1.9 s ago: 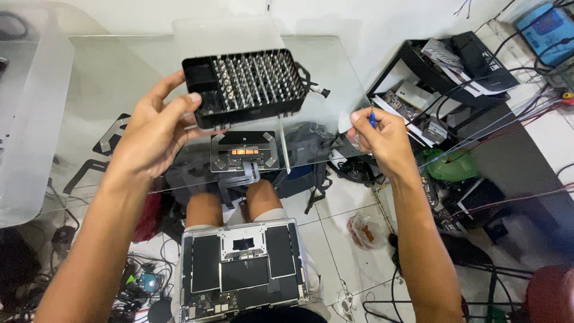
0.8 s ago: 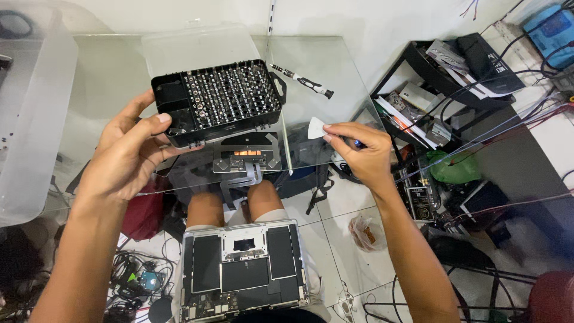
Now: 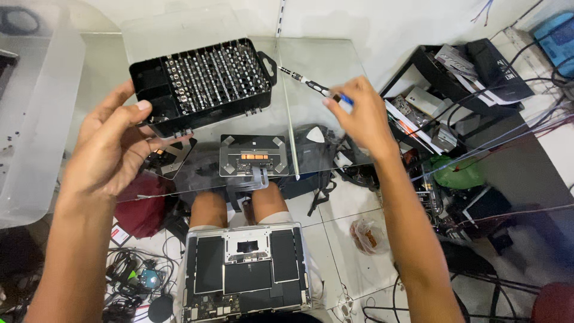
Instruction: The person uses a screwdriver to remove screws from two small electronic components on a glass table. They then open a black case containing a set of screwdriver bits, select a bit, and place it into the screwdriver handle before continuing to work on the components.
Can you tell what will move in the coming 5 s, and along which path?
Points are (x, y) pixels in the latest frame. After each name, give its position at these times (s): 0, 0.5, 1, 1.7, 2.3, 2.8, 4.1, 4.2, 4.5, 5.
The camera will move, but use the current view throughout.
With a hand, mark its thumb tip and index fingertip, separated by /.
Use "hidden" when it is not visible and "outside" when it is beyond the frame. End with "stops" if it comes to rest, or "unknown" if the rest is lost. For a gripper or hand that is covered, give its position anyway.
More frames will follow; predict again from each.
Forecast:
black screwdriver bit case with clear lid: (201, 83) (169, 78) (150, 70) (137, 67) (144, 77) (137, 77) (147, 67) (150, 68) (150, 69) (145, 69)
small blue screwdriver: (345, 99) (372, 42) (319, 57) (315, 69) stops
black and silver screwdriver handle: (311, 84) (345, 35) (291, 63) (283, 71) stops
laptop trackpad with ribbon cable: (254, 155) (254, 155) (254, 155) (254, 155) (253, 156) (258, 130) (331, 95) (324, 95) (306, 102) (257, 154)
left hand: (146, 107)/(147, 87) (114, 104)/(112, 88) (89, 102)/(97, 78) (78, 99)/(83, 77) (84, 107)/(87, 87) (79, 107)/(85, 87) (88, 99)/(99, 76) stops
right hand: (326, 102)/(330, 92) (357, 45)/(351, 49) (304, 71)/(307, 66) (315, 59)/(312, 45) (275, 184)/(270, 145) (285, 132)/(283, 131) (365, 103)/(353, 118) (358, 102)/(347, 115) (340, 110)/(333, 118) (275, 167)/(277, 154)

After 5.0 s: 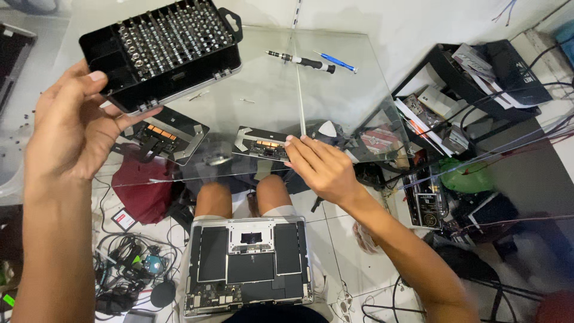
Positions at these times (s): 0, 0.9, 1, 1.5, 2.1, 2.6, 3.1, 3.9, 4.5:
black screwdriver bit case with clear lid: (161, 52) (171, 52) (175, 52) (209, 71) (213, 70) (216, 72) (216, 75) (221, 81) (235, 96)
left hand: (104, 80)/(116, 61) (115, 77)/(125, 56) (122, 78)/(124, 59) (159, 94)/(158, 78) (166, 92)/(167, 76) (169, 93)/(172, 75) (169, 95)/(168, 76) (177, 102)/(174, 80) (191, 114)/(184, 93)
right hand: (285, 158)/(288, 146) (289, 164)/(284, 139) (289, 166)/(283, 141) (353, 153)/(346, 141) (346, 161)/(343, 159) (345, 161)/(345, 160) (321, 126)/(323, 125) (299, 128)/(292, 130) (294, 131)/(296, 121)

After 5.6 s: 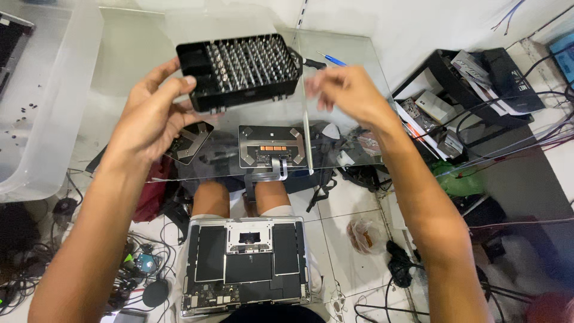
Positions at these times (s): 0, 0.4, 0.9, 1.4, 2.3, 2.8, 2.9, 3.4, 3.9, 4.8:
black screwdriver bit case with clear lid: (237, 70) (241, 33) (232, 55) stops
left hand: (190, 81)/(188, 59) (194, 31)/(206, 24) (192, 52)/(203, 55) (200, 50)/(183, 64) (247, 132)/(254, 128) (260, 137)/(261, 134) (255, 130)/(255, 129) (243, 125)/(241, 124) (227, 152)/(234, 152) (228, 151)/(237, 155)
right hand: (311, 80)/(310, 96) (301, 37)/(294, 30) (285, 56)/(277, 62) (322, 75)/(317, 74) (331, 171)/(327, 168) (266, 133)/(264, 129) (258, 127)/(254, 124) (246, 122)/(244, 118) (247, 130)/(245, 134) (246, 132)/(248, 132)

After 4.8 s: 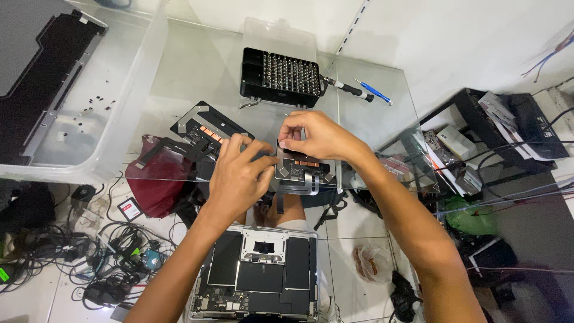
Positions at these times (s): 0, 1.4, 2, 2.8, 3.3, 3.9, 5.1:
left hand: (268, 160)/(275, 164) (197, 140)/(198, 122) (227, 168)/(197, 115) (226, 168)/(196, 119) (229, 165)/(206, 121) (241, 154)/(239, 149) (241, 153)/(241, 151)
right hand: (284, 144)/(287, 144) (301, 134)/(295, 130) (248, 142)/(248, 139) (246, 145)/(245, 141) (251, 115)/(249, 119) (249, 119)/(247, 124) (242, 113)/(242, 125)

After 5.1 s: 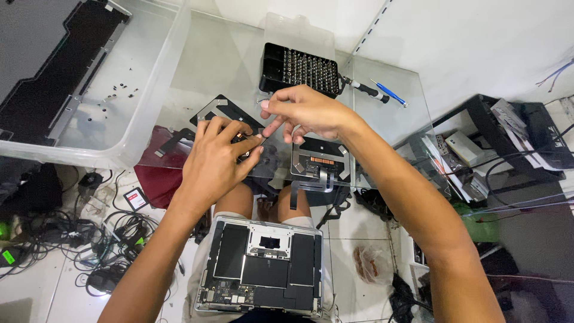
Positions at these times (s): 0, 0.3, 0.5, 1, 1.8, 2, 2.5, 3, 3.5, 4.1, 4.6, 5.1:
black screwdriver bit case with clear lid: (300, 68) (300, 68) (300, 68) (300, 68) (304, 73) (302, 71) (301, 22) (302, 59) (326, 118) (336, 160) (327, 191) (333, 218)
small blue screwdriver: (390, 93) (390, 93) (390, 93) (390, 93) (379, 89) (384, 86) (440, 74) (396, 109) (390, 121) stops
black and silver screwdriver handle: (365, 89) (365, 89) (365, 89) (365, 89) (361, 86) (362, 83) (412, 65) (375, 100) (384, 102) stops
left hand: (259, 147)/(258, 145) (261, 146)/(260, 145) (262, 148)/(259, 144) (290, 135)/(282, 96) (301, 108)/(307, 57) (295, 105)/(306, 58) (297, 64)/(304, 11) (292, 100)/(310, 34) (311, 157)/(337, 93) (319, 198)/(360, 130) (290, 143)/(277, 105) (283, 189)/(284, 147)
right hand: (262, 107)/(261, 119) (266, 109)/(263, 121) (268, 111)/(263, 122) (396, 103)/(390, 103) (368, 99)/(369, 91) (376, 93)/(380, 89) (427, 81)/(429, 77) (389, 114)/(389, 103) (391, 117)/(394, 107) (387, 150)/(358, 134) (385, 189)/(356, 162) (388, 217)/(357, 185)

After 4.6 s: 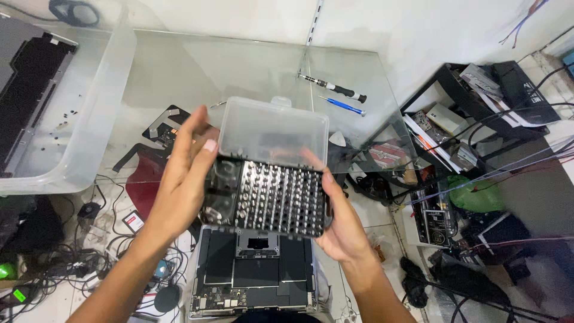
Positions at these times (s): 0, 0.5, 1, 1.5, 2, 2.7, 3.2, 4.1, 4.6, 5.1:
black screwdriver bit case with clear lid: (266, 184) (276, 209) (276, 215) (274, 225) (278, 226) (285, 213) (287, 212) (309, 206) (314, 203) (318, 201)
left hand: (211, 143)/(203, 108) (219, 189)/(222, 148) (217, 208)/(226, 160) (218, 214)/(223, 173) (238, 190)/(235, 178) (257, 168)/(259, 161) (256, 177)/(252, 175) (274, 155)/(265, 161) (278, 165)/(278, 158) (282, 167)/(285, 161)
right hand: (326, 173)/(302, 152) (332, 201)/(309, 174) (335, 209)/(311, 179) (330, 219)/(307, 188) (333, 217)/(309, 187) (338, 205)/(316, 178) (338, 202)/(316, 178) (359, 191)/(332, 171) (364, 188)/(340, 168) (367, 185)/(342, 166)

